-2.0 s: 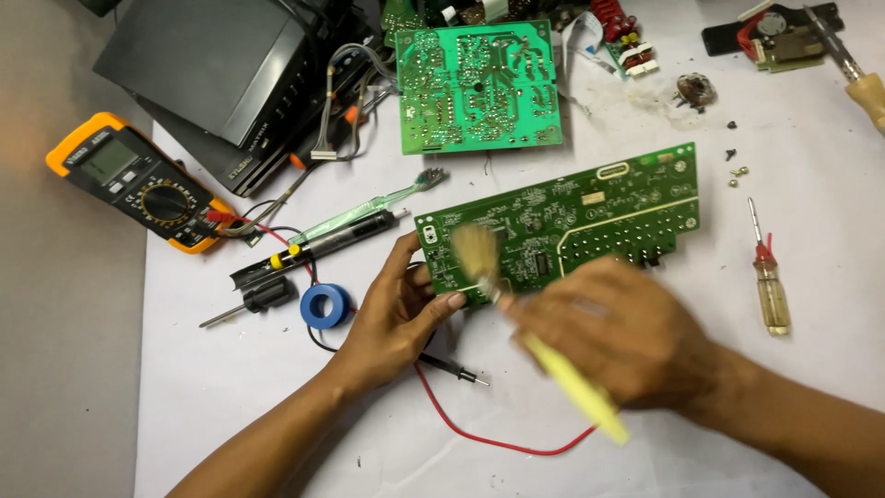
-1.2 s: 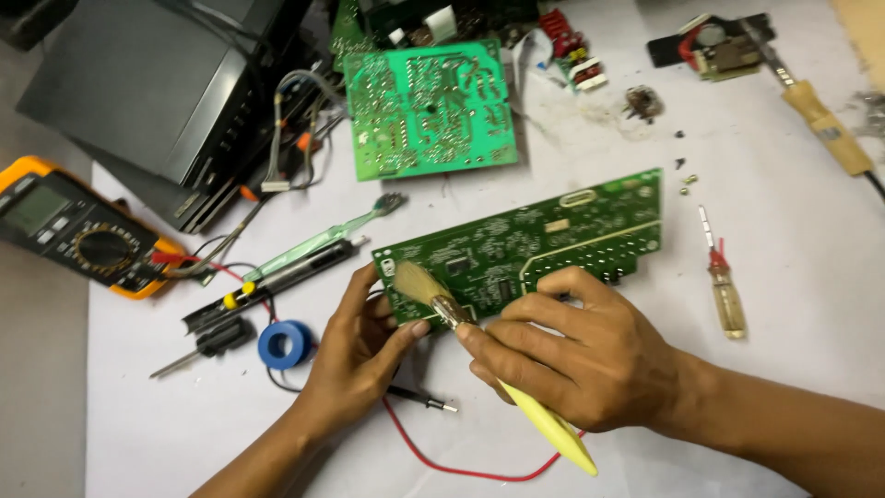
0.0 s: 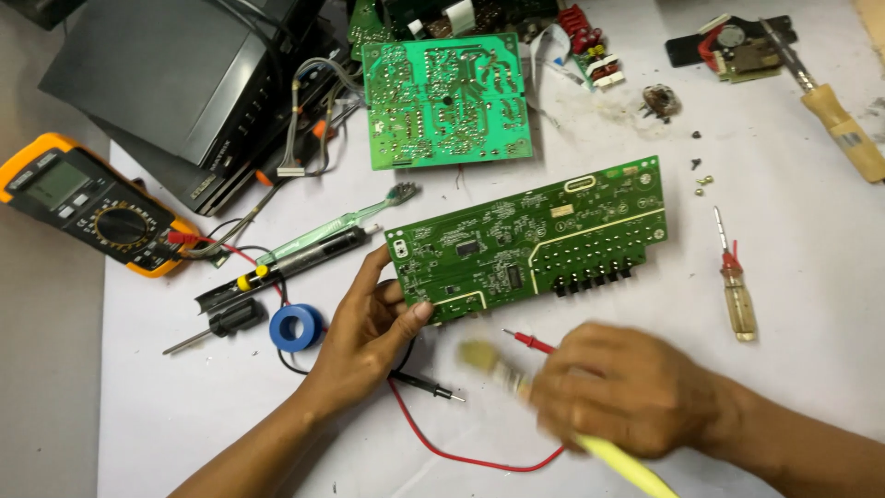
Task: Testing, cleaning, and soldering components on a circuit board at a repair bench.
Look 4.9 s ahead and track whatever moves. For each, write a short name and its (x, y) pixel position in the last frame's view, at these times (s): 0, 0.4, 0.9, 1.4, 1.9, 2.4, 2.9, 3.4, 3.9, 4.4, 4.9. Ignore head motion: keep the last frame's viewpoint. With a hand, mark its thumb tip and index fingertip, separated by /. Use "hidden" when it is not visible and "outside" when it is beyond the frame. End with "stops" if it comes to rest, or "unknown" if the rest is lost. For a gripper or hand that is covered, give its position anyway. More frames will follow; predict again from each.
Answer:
long dark green circuit board: (528, 242) (530, 245) (529, 244) (532, 243) (531, 242) (531, 244) (526, 246) (527, 246) (527, 247) (529, 252) (542, 266)
yellow-handled paintbrush: (564, 421) (517, 428) (509, 377) (586, 344) (622, 326) (640, 357) (722, 333) (770, 265) (784, 211) (734, 233) (729, 242)
left hand: (430, 306)/(421, 241) (413, 297)/(419, 241) (401, 291)/(420, 243) (404, 289)/(420, 244) (405, 290)/(420, 240) (407, 288)/(421, 245) (406, 291)/(419, 248) (408, 290)/(419, 245) (404, 290)/(412, 253) (392, 285)/(401, 240) (396, 283)/(404, 237)
right hand: (540, 422)/(537, 397) (497, 438)/(493, 412) (496, 391)/(492, 373) (563, 356)/(570, 352) (604, 343)/(600, 326) (606, 349)/(588, 335) (690, 324)/(673, 329) (741, 240)/(721, 233) (755, 183)/(726, 227) (665, 220)/(672, 226) (677, 223)/(725, 245)

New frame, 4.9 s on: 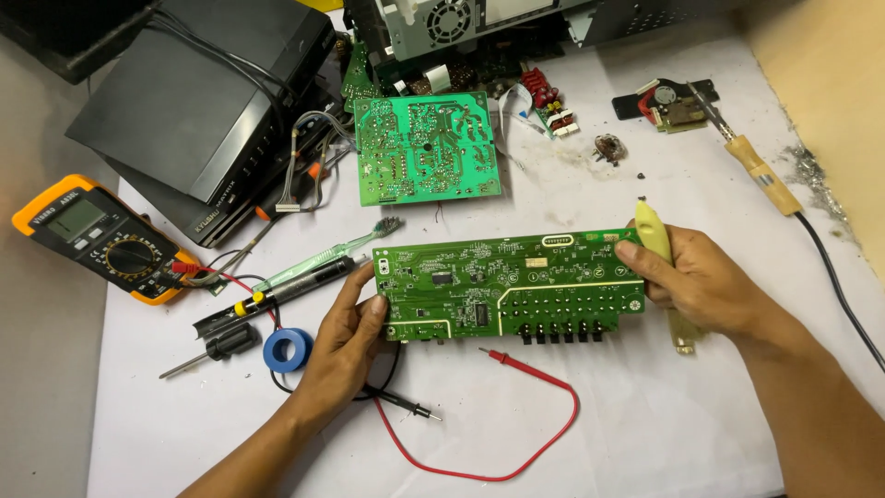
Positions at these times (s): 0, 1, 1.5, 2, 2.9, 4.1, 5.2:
long dark green circuit board: (509, 286) (472, 258) (481, 279) (486, 291) (505, 257) (398, 211) (312, 193)
yellow-handled paintbrush: (664, 263) (583, 392) (583, 377) (634, 294) (647, 272) (636, 310) (403, 384)
black multimeter probe with lead: (404, 403) (404, 403) (404, 403) (404, 403) (404, 403) (404, 403) (339, 389)
left hand: (380, 303)/(388, 263) (450, 384)/(419, 277) (393, 337)/(392, 273) (350, 310)/(361, 268) (393, 312)/(376, 272) (261, 276)/(293, 269) (184, 252)/(215, 225)
right hand: (621, 248)/(661, 265) (523, 395)/(500, 359) (535, 386)/(514, 375) (597, 267)/(621, 292) (598, 260)/(626, 275) (583, 325)/(585, 307) (378, 400)/(369, 386)

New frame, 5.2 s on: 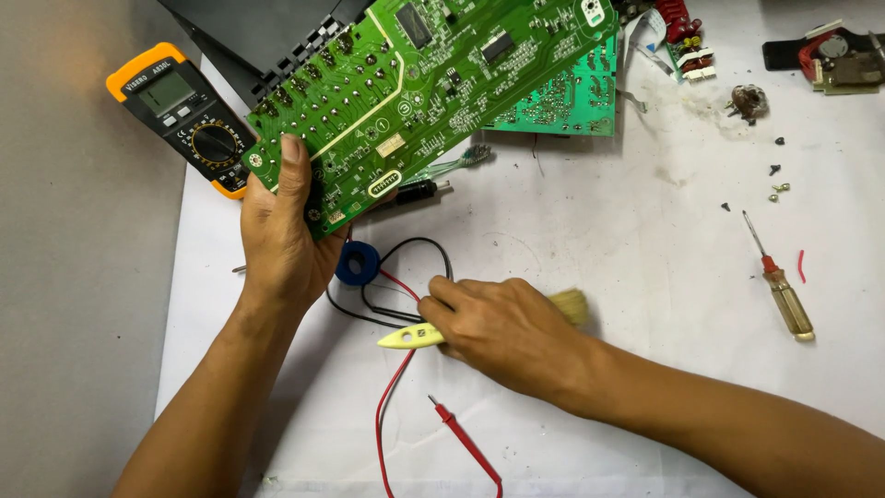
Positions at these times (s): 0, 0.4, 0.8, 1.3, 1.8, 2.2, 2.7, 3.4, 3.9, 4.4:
long dark green circuit board: (426, 97) (389, 85) (449, 114) (462, 125) (462, 125) (461, 129) (468, 135) (473, 139) (470, 141) (478, 146)
yellow-handled paintbrush: (477, 324) (415, 401) (539, 343) (556, 335) (501, 320) (584, 252) (546, 398) (654, 278) (638, 428) (685, 430)
black multimeter probe with lead: (408, 317) (316, 372) (340, 388) stops
left hand: (291, 138)/(315, 118) (252, 135)/(274, 101) (320, 157)/(338, 128) (339, 160)/(353, 148) (344, 164)/(357, 142) (350, 165)/(359, 145) (361, 169)/(364, 151) (368, 172)/(375, 160) (366, 175)/(371, 160) (379, 177)/(379, 157)
right hand: (448, 334)/(443, 318) (373, 386)/(344, 385) (514, 335)/(485, 332) (544, 344)/(535, 320) (497, 327)/(480, 300) (578, 245)/(579, 234) (548, 424)/(522, 386) (643, 292)/(653, 270) (650, 469)/(636, 424) (674, 340)/(657, 332)

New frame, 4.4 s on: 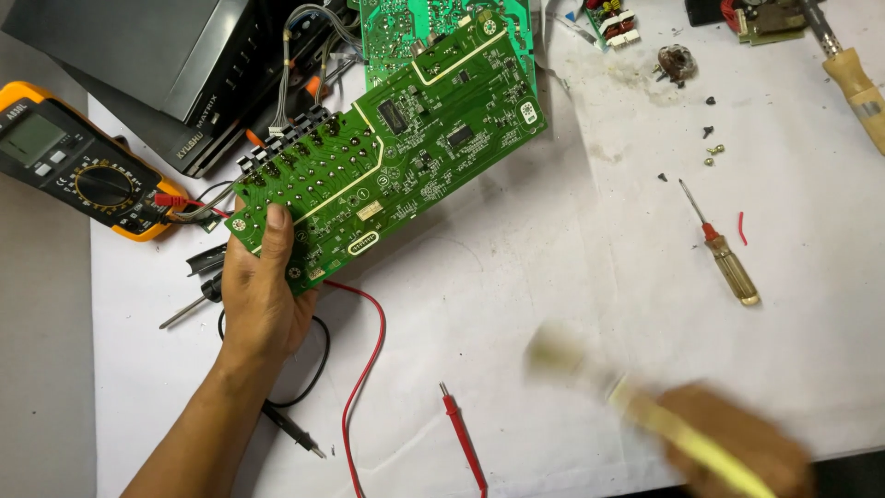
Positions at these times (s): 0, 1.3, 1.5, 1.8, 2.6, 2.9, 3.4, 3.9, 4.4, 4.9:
long dark green circuit board: (390, 152) (392, 160) (391, 161) (392, 165) (394, 167) (392, 168) (395, 170) stops
yellow-handled paintbrush: (647, 411) (771, 255) (700, 282) (731, 319) outside outside (652, 306) (795, 319) outside (874, 288)
small screwdriver with clear amber handle: (719, 246) (719, 246) (719, 246) (719, 246) (719, 246) (819, 269) (621, 336) (613, 338) stops
left hand: (278, 206)/(286, 178) (281, 209)/(293, 183) (283, 208)/(292, 181) (282, 210)/(293, 184) (284, 213)/(296, 186) (287, 210)/(297, 188) (290, 211)/(293, 189) (290, 213)/(298, 190) (293, 212)/(302, 191) (292, 216)/(303, 198)
right hand: (628, 321)/(612, 313) (781, 245)/(767, 223) (702, 286)/(684, 260) (741, 330)/(717, 297) outside (797, 269)/(848, 253) (619, 350)/(624, 335) (810, 331)/(822, 315) outside outside

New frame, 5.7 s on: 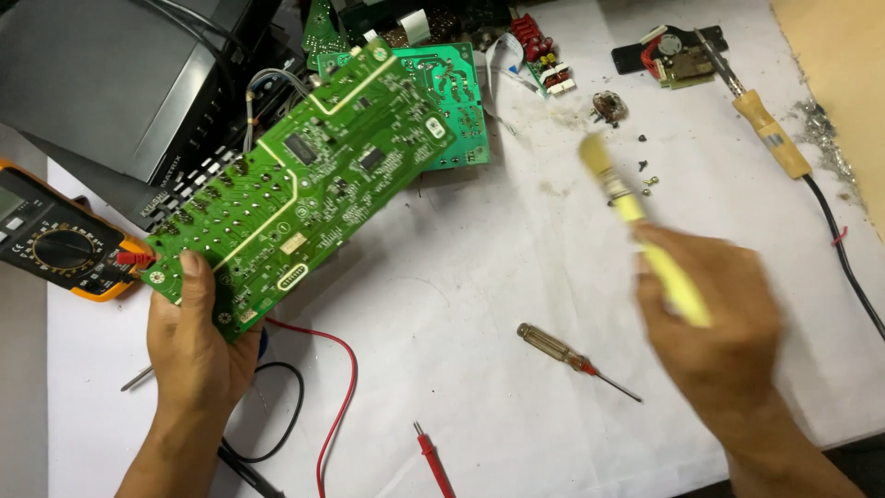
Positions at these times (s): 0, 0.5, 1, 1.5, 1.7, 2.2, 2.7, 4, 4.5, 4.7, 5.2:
long dark green circuit board: (303, 185) (310, 187) (314, 193) (323, 196) (320, 195) (331, 202) (380, 248) (458, 258) stops
yellow-handled paintbrush: (640, 232) (561, 224) (624, 169) (621, 123) (605, 161) (610, 163) (671, 150) (780, 253) (658, 302) (663, 306) (658, 296)
left hand: (190, 255)/(201, 219) (195, 257)/(206, 222) (202, 255)/(224, 231) (211, 256)/(227, 235) (210, 254)/(228, 228) (220, 256)/(237, 237) (277, 275)/(299, 244) (375, 282)/(339, 230) unknown
right hand: (648, 259)/(639, 233) (580, 248)/(560, 217) (638, 184)/(624, 165) (631, 139)/(620, 119) (615, 168)/(606, 151) (618, 177)/(612, 157) (684, 168)/(675, 150) (833, 253)/(769, 244) (595, 271)/(620, 283) (596, 286)/(622, 264) (596, 277)/(614, 239)

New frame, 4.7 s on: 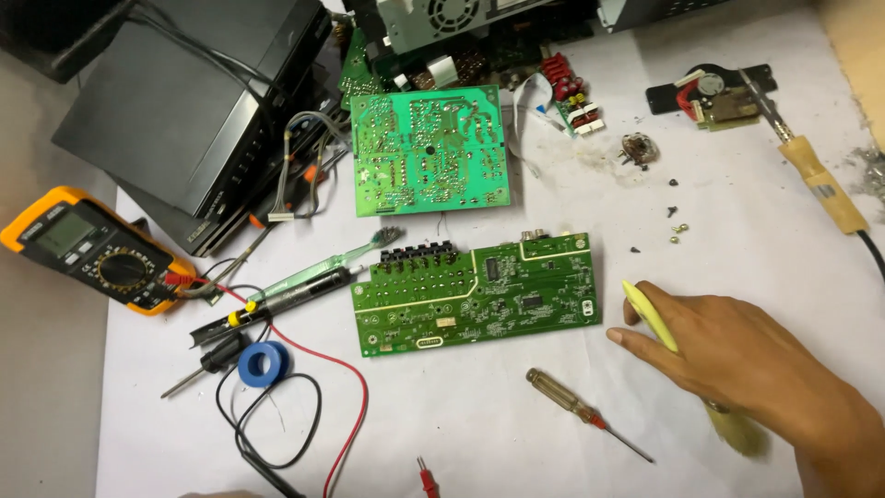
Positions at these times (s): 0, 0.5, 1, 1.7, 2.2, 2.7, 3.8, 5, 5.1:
square bright green circuit board: (430, 149) (430, 149) (430, 149) (435, 155) (428, 158) (436, 164) (437, 161) (464, 166) (464, 166)
right hand: (618, 339)/(648, 316) (619, 329)/(640, 290) (588, 308)/(589, 237) (592, 313)/(589, 241) (593, 315)/(591, 242) (593, 315)/(591, 241) (594, 316)/(592, 242) (594, 315)/(591, 241) (598, 306)/(602, 231)

